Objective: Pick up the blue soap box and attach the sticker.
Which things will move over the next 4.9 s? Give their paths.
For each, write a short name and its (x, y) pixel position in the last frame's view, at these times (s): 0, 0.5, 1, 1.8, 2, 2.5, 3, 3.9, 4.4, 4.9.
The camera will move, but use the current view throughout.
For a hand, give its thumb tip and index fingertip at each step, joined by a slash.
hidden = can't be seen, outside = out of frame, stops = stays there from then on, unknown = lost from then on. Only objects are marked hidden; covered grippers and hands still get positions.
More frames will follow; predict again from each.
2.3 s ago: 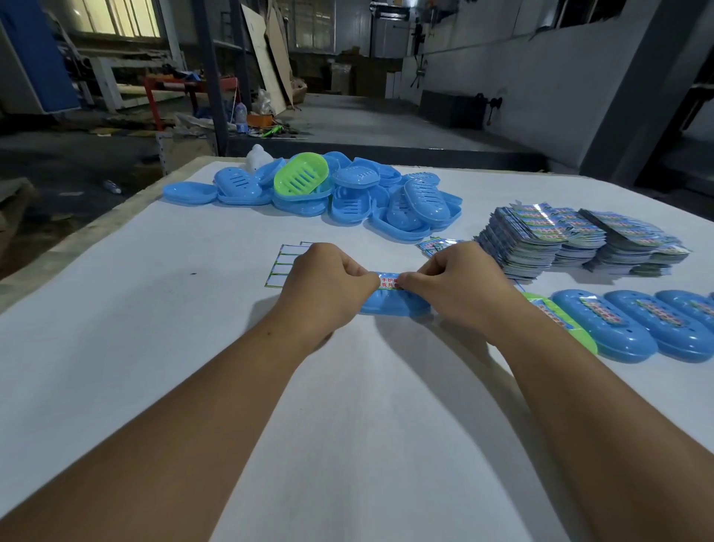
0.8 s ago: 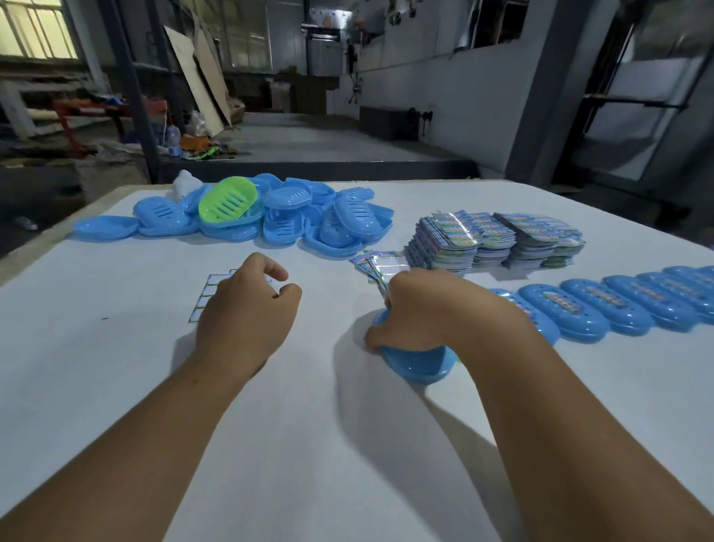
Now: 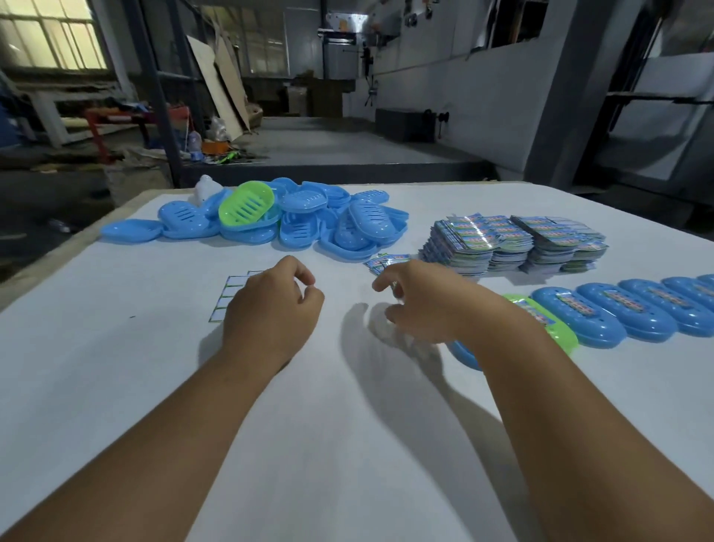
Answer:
blue soap box: hidden hidden (356, 244) (328, 275) (321, 292) (303, 323) (313, 327) stops
mostly empty sticker sheet: hidden hidden hidden hidden hidden hidden hidden (309, 254) (325, 251) (324, 248)
small colorful sticker: hidden hidden hidden hidden hidden hidden hidden (320, 295) (333, 277) (331, 278)
left hand: (307, 288)/(308, 285) (343, 253)/(350, 244) (344, 232)/(339, 236) (298, 270)/(309, 270) (284, 283)/(289, 307) (252, 295)/(223, 285) (261, 280)/(243, 271) (294, 265)/(296, 294) (305, 270)/(310, 293) (309, 273)/(314, 293)
right hand: (394, 308)/(370, 283) (382, 289)/(360, 281) (384, 282)/(363, 273) (331, 284)/(340, 250) (327, 298)/(334, 267) (317, 319)/(331, 288) (414, 289)/(422, 292) (291, 304)/(308, 291) (351, 259)/(372, 259) (351, 260)/(368, 258)

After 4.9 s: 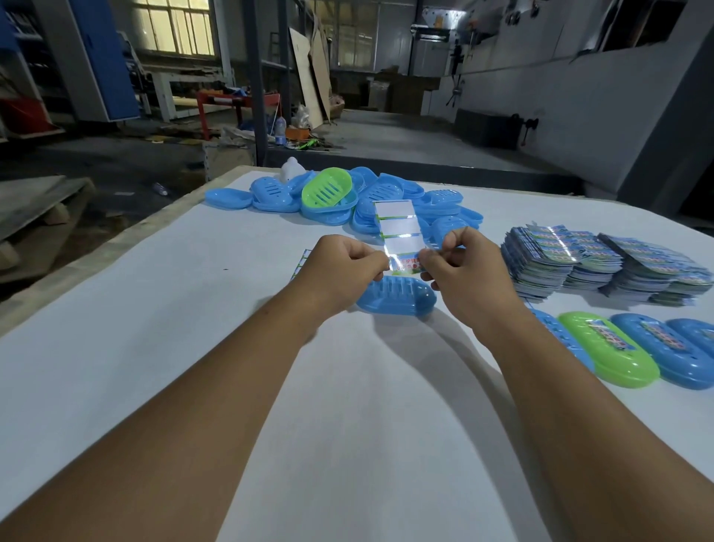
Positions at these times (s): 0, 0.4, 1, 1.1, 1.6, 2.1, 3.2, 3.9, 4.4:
mostly empty sticker sheet: (400, 236) (401, 229) (403, 234) (411, 234) (346, 246) (335, 269) hidden hidden hidden
small colorful sticker: (404, 264) hidden hidden hidden (421, 266) (414, 268) (406, 256) (404, 267) (403, 269)
left hand: (385, 256)/(387, 275) (387, 256)/(389, 271) (395, 263)/(396, 274) (389, 262)/(389, 275) (323, 245)/(316, 261) (320, 253)/(308, 251) (396, 261)/(392, 276) (387, 269)/(383, 285) (390, 266)/(381, 279)
right hand: (424, 250)/(442, 251) (401, 262)/(406, 275) (413, 269)/(422, 289) (424, 269)/(439, 291) (442, 268)/(457, 293) (435, 271)/(454, 291) (418, 272)/(396, 267) (426, 268)/(422, 283) (420, 268)/(431, 290)

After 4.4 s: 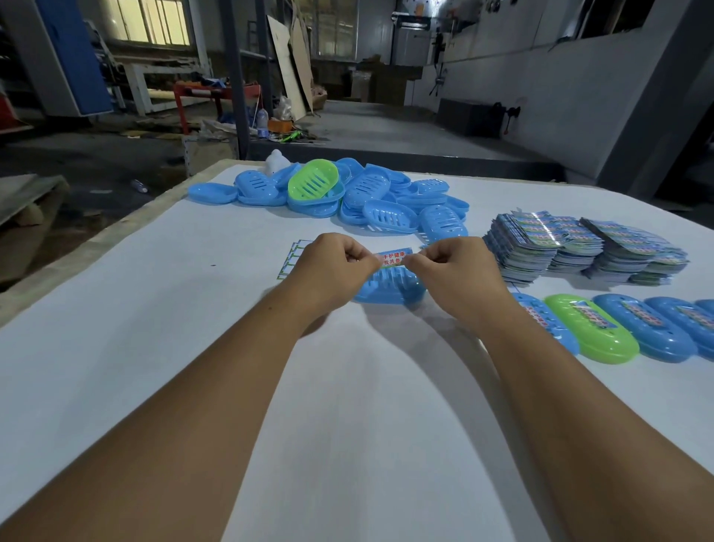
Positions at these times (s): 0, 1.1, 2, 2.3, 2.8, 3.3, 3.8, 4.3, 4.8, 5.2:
blue soap box: (389, 286) (383, 289) (396, 310) (455, 334) (552, 317) stops
blue soap box: (390, 216) (390, 216) (390, 216) (390, 216) (390, 216) (390, 216) (394, 205) (395, 247) (387, 282) (382, 293)
small colorful sticker: (393, 258) (385, 273) hidden hidden hidden hidden hidden (536, 312) stops
left hand: (380, 255)/(371, 269) (380, 269)/(358, 283) (370, 261)/(366, 244) (361, 261)/(365, 251) (359, 264)/(364, 259) (383, 239)/(383, 232) (377, 216)/(381, 208) (357, 215)/(372, 222) (372, 248)/(370, 249) (381, 279)/(379, 265)
right hand: (410, 257)/(421, 278) (394, 268)/(415, 290) (371, 297)/(374, 274) (413, 308)/(450, 309) (504, 296)/(486, 289) (439, 289)/(421, 270) (435, 286)/(413, 262) (398, 275)/(402, 211) (376, 294)/(380, 251) (413, 276)/(425, 257)

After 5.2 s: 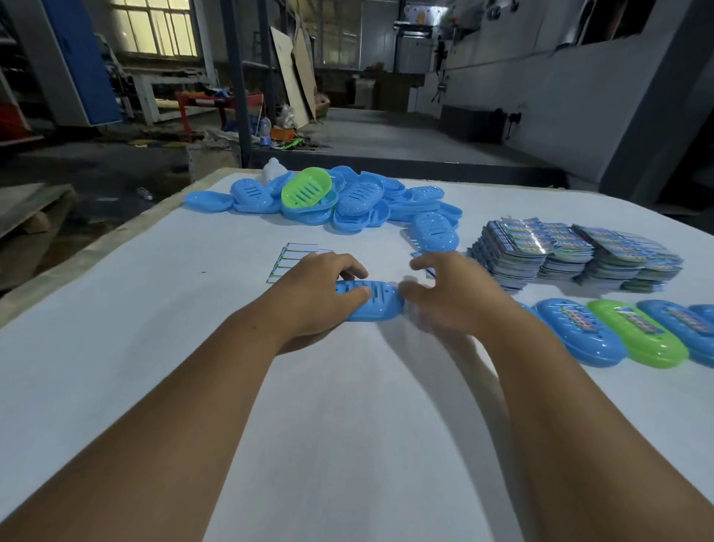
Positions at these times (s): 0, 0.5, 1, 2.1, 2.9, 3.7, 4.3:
blue soap box: (366, 301) (363, 301) (326, 309) stops
colorful sticker sheet: hidden (448, 274) (390, 272) (382, 273) (385, 272) (384, 286) (386, 294)
small colorful sticker: hidden hidden hidden (387, 239) (390, 239) (383, 249) (382, 255)
left hand: (368, 287)/(366, 272) (367, 284)/(366, 276) (352, 242)/(343, 274) (362, 237)/(361, 258) (361, 245)/(369, 249) (371, 248)/(374, 260) (374, 253)/(378, 265)
right hand: (399, 283)/(413, 264) (459, 280)/(471, 287) (404, 289)/(410, 297) (404, 233)/(418, 226) (393, 241)/(385, 245) (384, 247)/(381, 260) (390, 253)/(383, 276)

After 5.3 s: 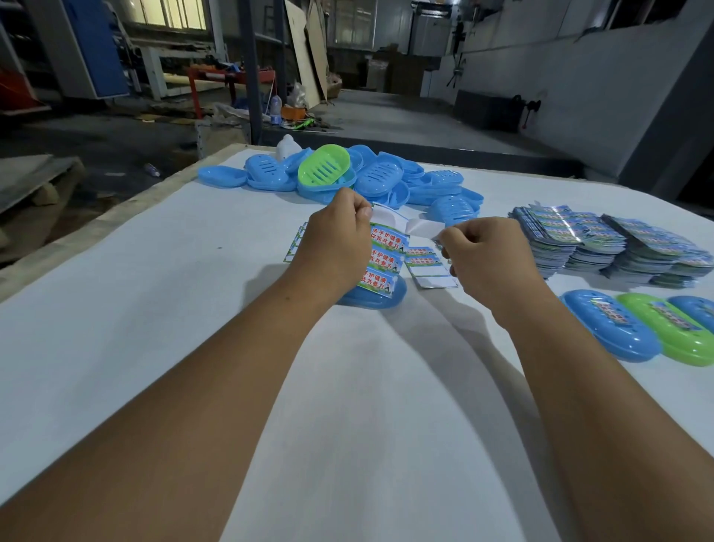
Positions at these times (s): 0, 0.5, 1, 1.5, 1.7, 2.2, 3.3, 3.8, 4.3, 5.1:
blue soap box: (370, 292) (370, 292) (370, 292) (370, 292) (370, 292) (370, 292) (341, 290) (350, 292) (347, 286) (549, 342)
colorful sticker sheet: (383, 253) (339, 252) (301, 275) (291, 267) stops
small colorful sticker: (426, 229) (429, 237) (420, 238) (420, 224) (416, 222) (407, 237) (361, 272) (362, 274) (363, 275) hidden
left hand: (361, 201)/(360, 209) (313, 203)/(304, 221) (293, 223)/(280, 222) (411, 231)/(412, 242) (407, 230)/(404, 240) (392, 234)/(381, 252) (356, 267)/(328, 262) (358, 259)/(327, 244) (336, 246)/(326, 256) (345, 245)/(336, 246)
right hand: (452, 238)/(457, 259) (450, 238)/(454, 261) (445, 240)/(459, 264) (428, 233)/(426, 252) (419, 235)/(405, 243) (424, 231)/(424, 248) (372, 267)/(391, 282) (366, 259)/(394, 254) (343, 285)/(352, 242) (481, 302)/(482, 288)

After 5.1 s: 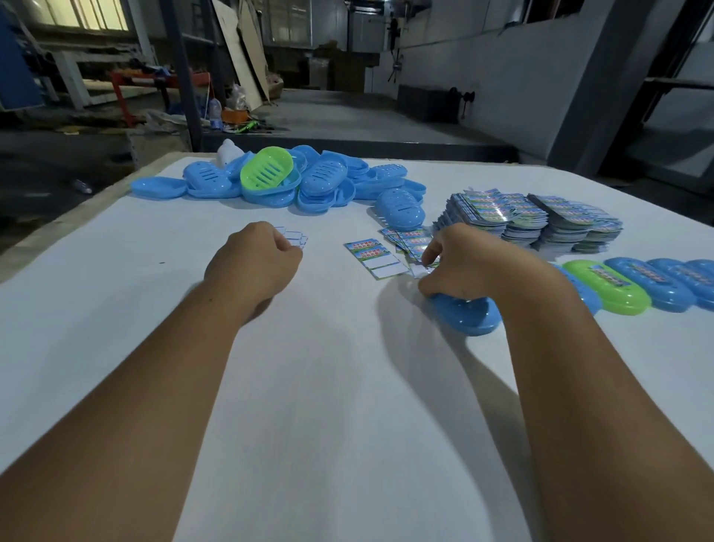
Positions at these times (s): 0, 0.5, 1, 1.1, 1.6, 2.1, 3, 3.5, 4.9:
blue soap box: (463, 311) (466, 289) stops
blue soap box: (399, 209) (399, 209) (399, 209) (399, 209) (399, 209) (402, 190) (328, 253) (321, 284) (324, 288)
colorful sticker sheet: (240, 274) (240, 274) (240, 274) (240, 274) (240, 274) (240, 274) (240, 274) (240, 274) (336, 231)
left hand: (293, 246)/(285, 247) (269, 235)/(272, 238) (268, 224)/(267, 227) (262, 222)/(261, 225) (380, 217)/(377, 195) (416, 200)/(392, 188) (316, 223)/(321, 242) (261, 237)/(263, 229) (305, 214)/(312, 229)
right hand: (426, 286)/(428, 273) (406, 266)/(397, 252) (365, 263)/(372, 244) (362, 263)/(371, 244) (425, 185)/(428, 170) (455, 173)/(461, 157) (318, 265)/(337, 231) (316, 307)/(325, 256) (350, 218)/(349, 211)

